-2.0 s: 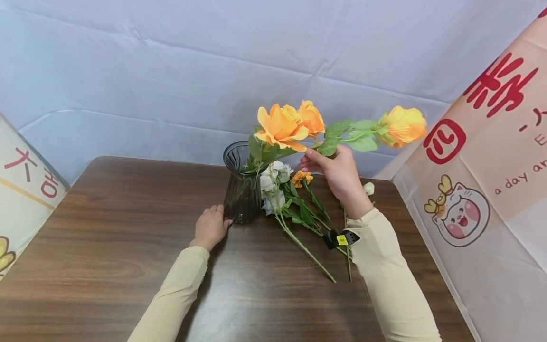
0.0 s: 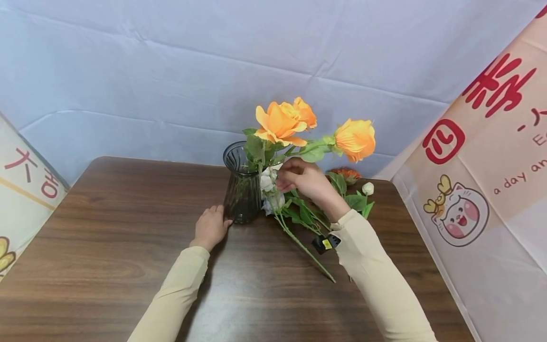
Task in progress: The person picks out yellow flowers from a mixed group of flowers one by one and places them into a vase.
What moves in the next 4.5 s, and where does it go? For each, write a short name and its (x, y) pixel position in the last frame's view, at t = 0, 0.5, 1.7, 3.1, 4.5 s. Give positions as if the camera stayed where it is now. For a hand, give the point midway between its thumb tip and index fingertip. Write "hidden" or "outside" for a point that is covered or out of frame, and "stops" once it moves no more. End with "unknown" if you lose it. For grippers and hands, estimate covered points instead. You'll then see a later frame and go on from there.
right hand: (284, 173) (299, 182) (341, 209) (340, 223) (340, 228)

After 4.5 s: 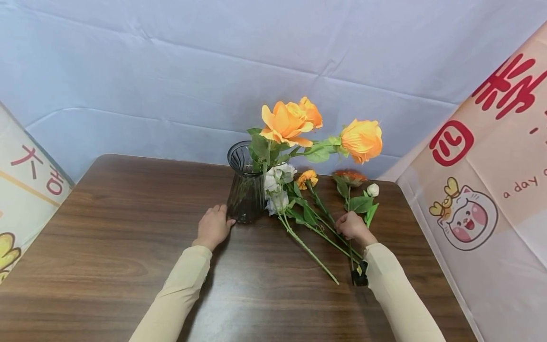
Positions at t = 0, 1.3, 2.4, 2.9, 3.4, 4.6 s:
yellow-orange carnation: (313, 192) (314, 198) (310, 197) (314, 193) (329, 189) (359, 192)

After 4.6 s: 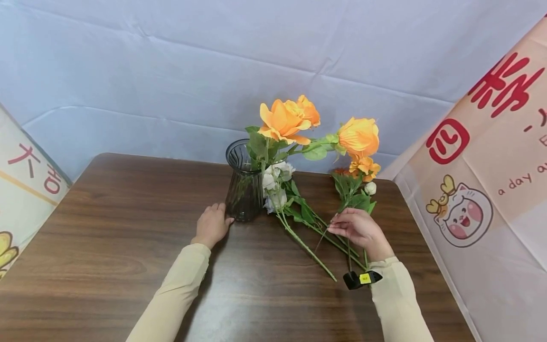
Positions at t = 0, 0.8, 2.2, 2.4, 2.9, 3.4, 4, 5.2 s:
yellow-orange carnation: (355, 187) (371, 197) (387, 180) (390, 178) (395, 174) (399, 174) (399, 170) (406, 164)
right hand: (342, 219) (344, 220) (348, 197) (349, 194) (355, 183) (359, 175) (358, 166) (346, 161)

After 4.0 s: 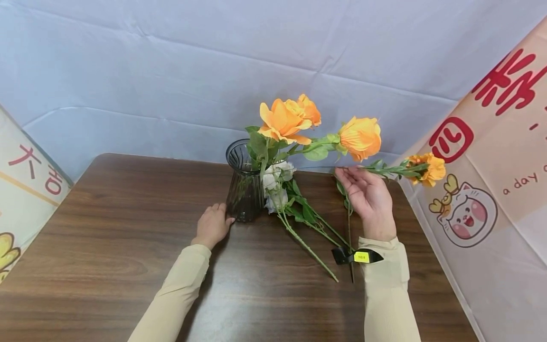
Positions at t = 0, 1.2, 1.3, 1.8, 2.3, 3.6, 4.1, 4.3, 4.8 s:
yellow-orange carnation: (402, 170) (408, 164) (409, 163) (405, 156) (398, 154) (375, 141) (365, 138) (362, 138) (350, 136)
right hand: (359, 166) (347, 161) (346, 161) (335, 158) (326, 160) (298, 159) (287, 159) (284, 159) (279, 164)

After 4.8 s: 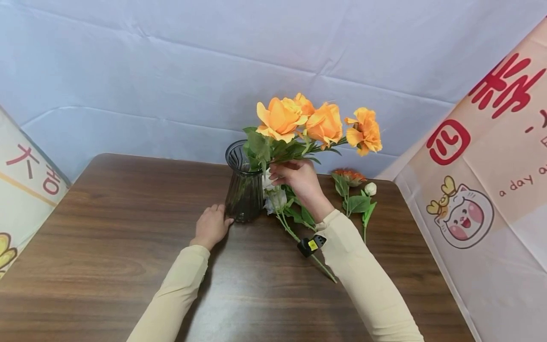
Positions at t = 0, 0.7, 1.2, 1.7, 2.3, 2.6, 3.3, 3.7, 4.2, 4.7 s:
right hand: (278, 165) (283, 168) (292, 173) (309, 186) (336, 198) (347, 208) (359, 224) (355, 225) stops

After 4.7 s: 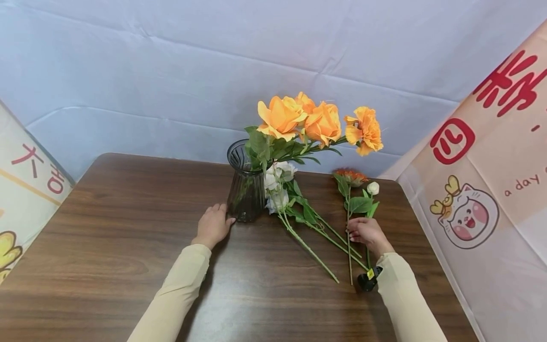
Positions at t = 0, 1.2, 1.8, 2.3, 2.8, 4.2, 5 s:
dark orange daisy with broad leaf: (349, 192) (348, 197) (353, 196) (357, 195) (361, 194) (375, 193) (384, 193)
right hand: (354, 225) (347, 232) (347, 230) (347, 229) (349, 227) (347, 218) (347, 211)

